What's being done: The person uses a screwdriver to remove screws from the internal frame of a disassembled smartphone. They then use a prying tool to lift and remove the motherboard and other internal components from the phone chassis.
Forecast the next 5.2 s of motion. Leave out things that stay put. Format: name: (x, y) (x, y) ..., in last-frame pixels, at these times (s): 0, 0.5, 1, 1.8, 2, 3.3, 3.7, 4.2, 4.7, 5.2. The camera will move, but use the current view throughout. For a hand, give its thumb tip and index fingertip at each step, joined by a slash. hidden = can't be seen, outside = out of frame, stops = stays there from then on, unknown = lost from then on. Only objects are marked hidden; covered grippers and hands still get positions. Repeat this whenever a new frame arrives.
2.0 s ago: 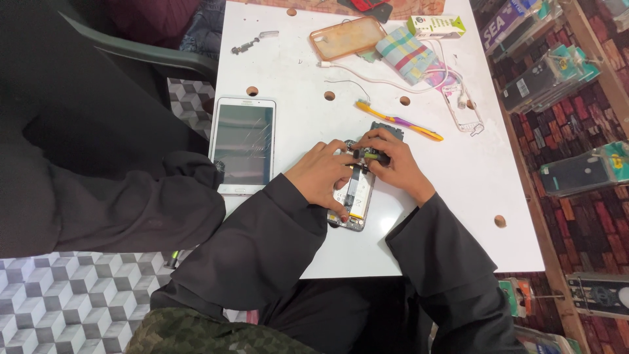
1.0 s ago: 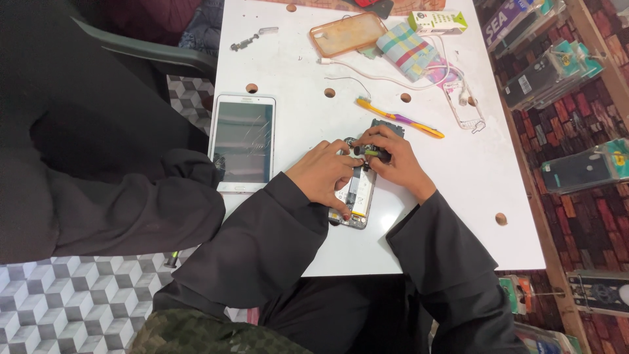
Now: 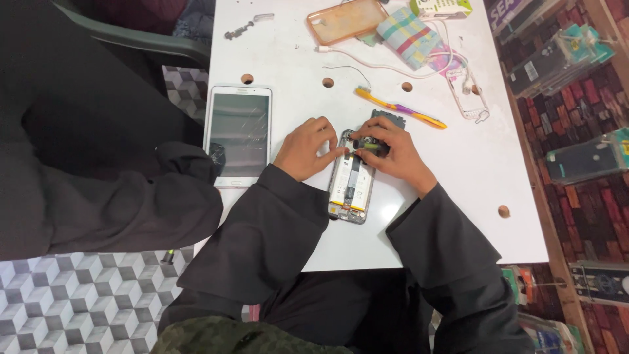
black and green screwdriver: (371, 146) (366, 144) (363, 146) (359, 139) (389, 125) (389, 140) (400, 126) (392, 124) (373, 137) (369, 138)
black plastic motherboard cover: (389, 119) (389, 119) (389, 119) (389, 119) (389, 119) (381, 132) (387, 142) (376, 143) (365, 153) (364, 154)
left hand: (346, 154)/(330, 149) (343, 138)/(334, 136) (326, 132)/(339, 120) (337, 135)/(347, 120) (348, 139)/(352, 124) (338, 144)/(351, 126) (339, 145)/(351, 129) (334, 146)/(353, 126) (346, 152)/(354, 123) (347, 157)/(356, 115)
right hand: (360, 155)/(354, 138) (364, 155)/(350, 130) (362, 163)/(349, 120) (362, 139)/(355, 122) (387, 128)/(382, 113) (381, 144)/(387, 121) (383, 132)/(393, 119) (375, 129)/(375, 119) (363, 144)/(364, 134) (360, 146)/(361, 134)

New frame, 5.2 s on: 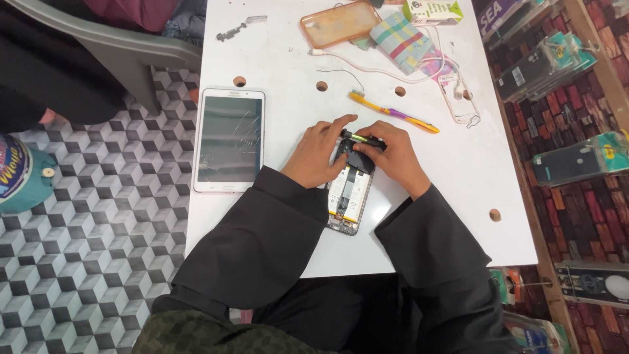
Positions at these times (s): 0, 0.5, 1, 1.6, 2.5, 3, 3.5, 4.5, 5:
black and green screwdriver: (366, 140) (363, 144) (365, 147) (365, 147) (365, 146) (368, 135) (366, 137) (368, 149) (369, 152)
left hand: (343, 159)/(353, 117) (355, 168)/(359, 122) (357, 165)/(363, 126) (352, 164)/(360, 124) (348, 162)/(356, 124) (341, 161)/(346, 128) (344, 156)/(350, 143) (338, 163)/(345, 143) (343, 165)/(347, 145)
right hand: (357, 148)/(358, 136) (354, 158)/(358, 140) (359, 161)/(361, 141) (358, 162)/(356, 141) (357, 156)/(355, 141) (363, 150)/(360, 140) (362, 148)/(364, 141) (357, 161)/(369, 147) (357, 166)/(367, 150)

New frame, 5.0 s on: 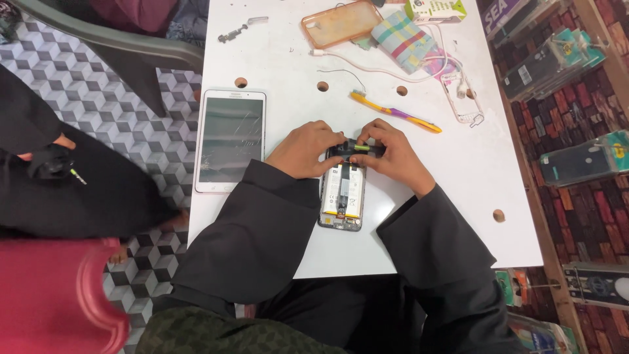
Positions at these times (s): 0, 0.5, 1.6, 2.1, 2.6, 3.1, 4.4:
black and green screwdriver: (365, 148) (364, 151) (365, 146) (367, 146) (365, 135) (408, 124) (369, 148)
yellow and purple toothbrush: (396, 112) (396, 112) (396, 112) (396, 112) (396, 112) (391, 110) (380, 111)
left hand: (338, 162)/(342, 142) (333, 160)/(339, 148) (332, 152)/(338, 137) (339, 157)/(343, 139) (339, 155)/(350, 120) (345, 162)/(352, 120) (347, 158)/(355, 111)
right hand: (353, 162)/(362, 146) (354, 162)/(357, 148) (353, 156)/(351, 136) (354, 156)/(362, 140) (359, 141)/(358, 129) (402, 126)/(405, 112) (355, 160)/(353, 132)

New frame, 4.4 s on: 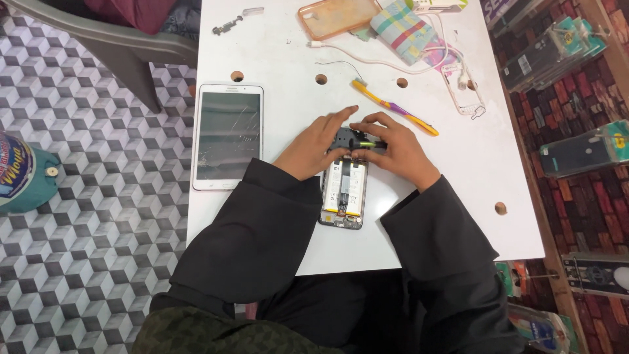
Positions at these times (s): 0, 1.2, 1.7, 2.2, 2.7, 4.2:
black and green screwdriver: (369, 145) (391, 129) (389, 127) (373, 134) (392, 115) (369, 138)
black plastic motherboard cover: (348, 141) (372, 121) stops
left hand: (346, 155)/(355, 106) (332, 178)/(345, 126) (341, 162)/(347, 137) (340, 156)/(339, 128) (336, 149)/(337, 130) (334, 143)/(336, 137)
right hand: (355, 157)/(352, 128) (386, 129)/(385, 109) (370, 128)/(371, 122) (361, 140)/(364, 133) (385, 119)/(385, 118) (357, 160)/(362, 138)

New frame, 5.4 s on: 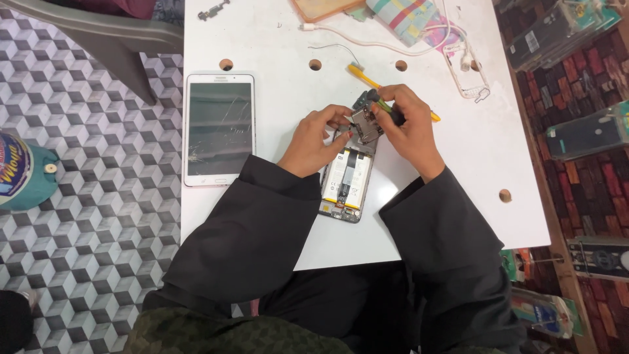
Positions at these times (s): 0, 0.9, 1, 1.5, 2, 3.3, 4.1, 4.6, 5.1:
black and green screwdriver: (387, 108) (407, 99) (401, 105) (389, 104) (388, 105) (389, 113) (389, 112) (381, 109) (380, 112)
phone motherboard: (364, 126) (340, 126) (340, 126) (339, 125) (338, 126) (341, 126) (337, 126) (319, 115) hidden
left hand: (349, 136)/(350, 114) (332, 111)/(339, 106) (334, 111)/(339, 108) (336, 116)/(346, 103) (336, 115)/(347, 101) (337, 119)/(347, 102) (336, 118)/(344, 102) (319, 116)/(317, 103) (334, 132)/(340, 119)
right hand: (376, 109)/(382, 102) (395, 96)/(380, 96) (406, 102)/(385, 97) (399, 96)/(381, 103) (395, 99)/(379, 101) (384, 110)/(377, 108) (392, 105)/(380, 110) (382, 102)/(371, 109) (381, 108)/(371, 110)

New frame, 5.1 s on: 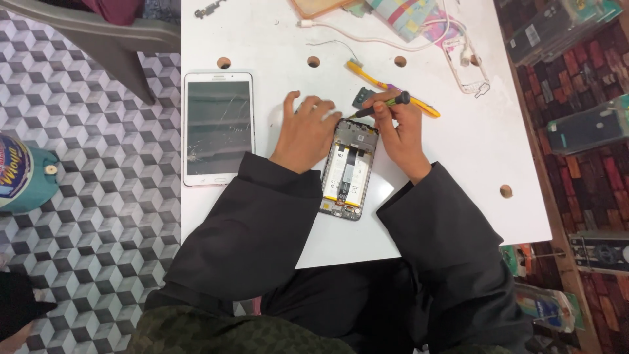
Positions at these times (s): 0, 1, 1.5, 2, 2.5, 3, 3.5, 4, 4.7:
black and green screwdriver: (377, 107) (372, 101) (382, 97) (388, 105) (376, 120) (383, 120) (401, 119) (483, 81) (448, 104)
opened smartphone chassis: (349, 170) (346, 167) (346, 167) (350, 168) (349, 169) (347, 169) (345, 172) (346, 166) (356, 159)
white battery with yellow edges: (347, 176) (347, 176) (347, 176) (347, 176) (347, 176) (352, 173) (359, 147) (451, 104) (434, 147)
left hand: (331, 129)/(337, 116) (334, 130)/(335, 113) (334, 131)/(347, 101) (346, 200)/(353, 142) (339, 207)/(348, 154) (338, 205)/(359, 129) (366, 166)/(364, 112) (350, 208)/(365, 174) (365, 202)/(361, 183)
right hand: (377, 103)/(368, 106) (371, 99)/(359, 104) (386, 89)/(368, 101) (392, 90)/(379, 116) (371, 104)/(365, 121) (367, 132)/(369, 134) (385, 135)/(384, 129) (468, 76)/(461, 83) (429, 125)/(432, 118)

